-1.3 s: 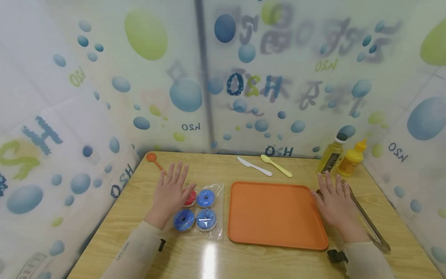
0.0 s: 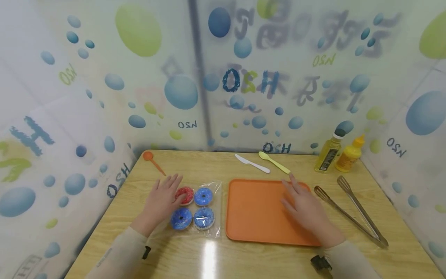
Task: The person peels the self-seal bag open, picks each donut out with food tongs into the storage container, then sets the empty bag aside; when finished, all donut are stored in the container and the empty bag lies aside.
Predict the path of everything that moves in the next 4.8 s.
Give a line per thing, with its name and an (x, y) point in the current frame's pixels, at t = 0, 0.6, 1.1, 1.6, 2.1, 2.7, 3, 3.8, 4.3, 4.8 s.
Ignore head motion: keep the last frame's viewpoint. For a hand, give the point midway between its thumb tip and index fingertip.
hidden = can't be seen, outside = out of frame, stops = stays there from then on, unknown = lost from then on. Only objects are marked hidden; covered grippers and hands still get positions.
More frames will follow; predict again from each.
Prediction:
left hand: (179, 186) (165, 200) (163, 210) (164, 215) stops
right hand: (278, 190) (242, 209) (217, 226) (207, 235) (208, 234) (210, 233) (210, 230) (215, 226) (221, 227) (222, 224)

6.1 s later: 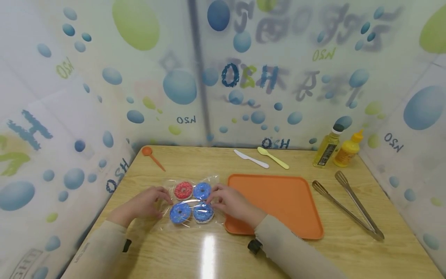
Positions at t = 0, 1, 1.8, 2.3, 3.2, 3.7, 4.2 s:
left hand: (164, 211) (164, 211) (164, 212) (165, 211) (174, 199) (195, 198) (198, 198)
right hand: (205, 206) (217, 203) (227, 205) (222, 195) (224, 203) stops

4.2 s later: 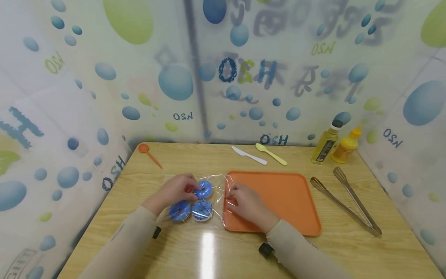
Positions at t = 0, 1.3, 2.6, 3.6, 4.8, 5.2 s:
metal food tongs: (351, 204) (351, 204) (351, 204) (351, 202) (342, 195) (320, 192)
left hand: (195, 195) (191, 186) stops
right hand: (222, 203) (223, 203) (298, 193) (344, 200) (342, 200) (318, 198)

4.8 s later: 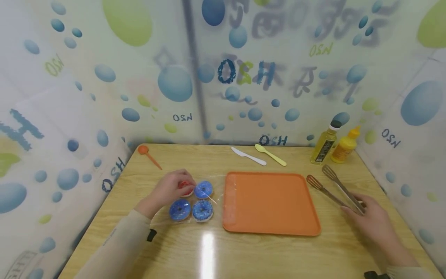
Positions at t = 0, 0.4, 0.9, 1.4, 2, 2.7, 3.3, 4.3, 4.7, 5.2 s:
metal food tongs: (341, 195) (319, 192) (281, 199) (259, 199) (243, 195) (235, 193) (239, 193) (273, 194) (293, 193) (313, 192)
blue frosted donut: (203, 190) (203, 190) (203, 190) (203, 190) (203, 190) (203, 190) (207, 190) (240, 186) (261, 184) (282, 182)
right hand: (342, 200) (318, 198) (282, 203) (261, 203) (243, 198) (234, 195) (240, 196) (274, 197) (295, 198) (317, 199)

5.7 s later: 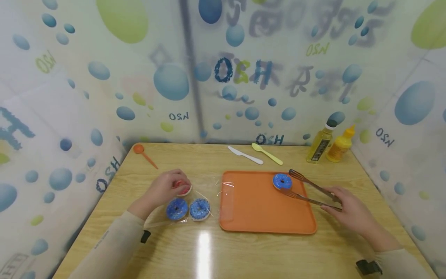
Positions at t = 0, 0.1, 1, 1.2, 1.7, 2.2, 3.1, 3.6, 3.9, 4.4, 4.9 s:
metal food tongs: (314, 191) (314, 191) (278, 194) (269, 198) (254, 197) (247, 198) (233, 204) (231, 207) (238, 204) (255, 200) (274, 194)
blue sprinkled donut: (200, 209) (200, 209) (200, 209) (200, 209) (200, 209) (200, 209) (200, 209) (196, 213) (202, 206) (218, 197) (238, 186)
right hand: (317, 198) (317, 198) (280, 198) (271, 201) (258, 200) (250, 200) (235, 204) (233, 207) (239, 206) (257, 202) (276, 196)

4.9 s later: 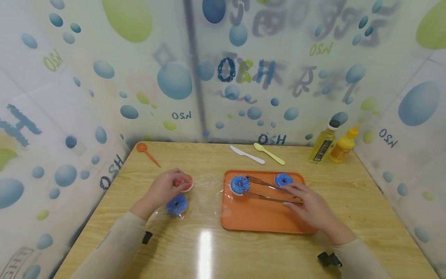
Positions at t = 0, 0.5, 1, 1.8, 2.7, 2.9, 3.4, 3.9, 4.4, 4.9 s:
metal food tongs: (275, 193) (286, 190) (285, 189) (267, 198) (235, 202) (229, 203) (216, 201) (211, 201) (216, 202) (236, 201)
blue sprinkled donut: (240, 185) (254, 180) stops
blue frosted donut: (177, 205) (177, 205) (177, 205) (177, 205) (177, 205) (177, 205) (177, 205) (175, 204) (178, 203) (198, 199)
right hand: (278, 196) (289, 193) (287, 193) (270, 201) (236, 204) (228, 204) (218, 202) (212, 202) (216, 203) (235, 203)

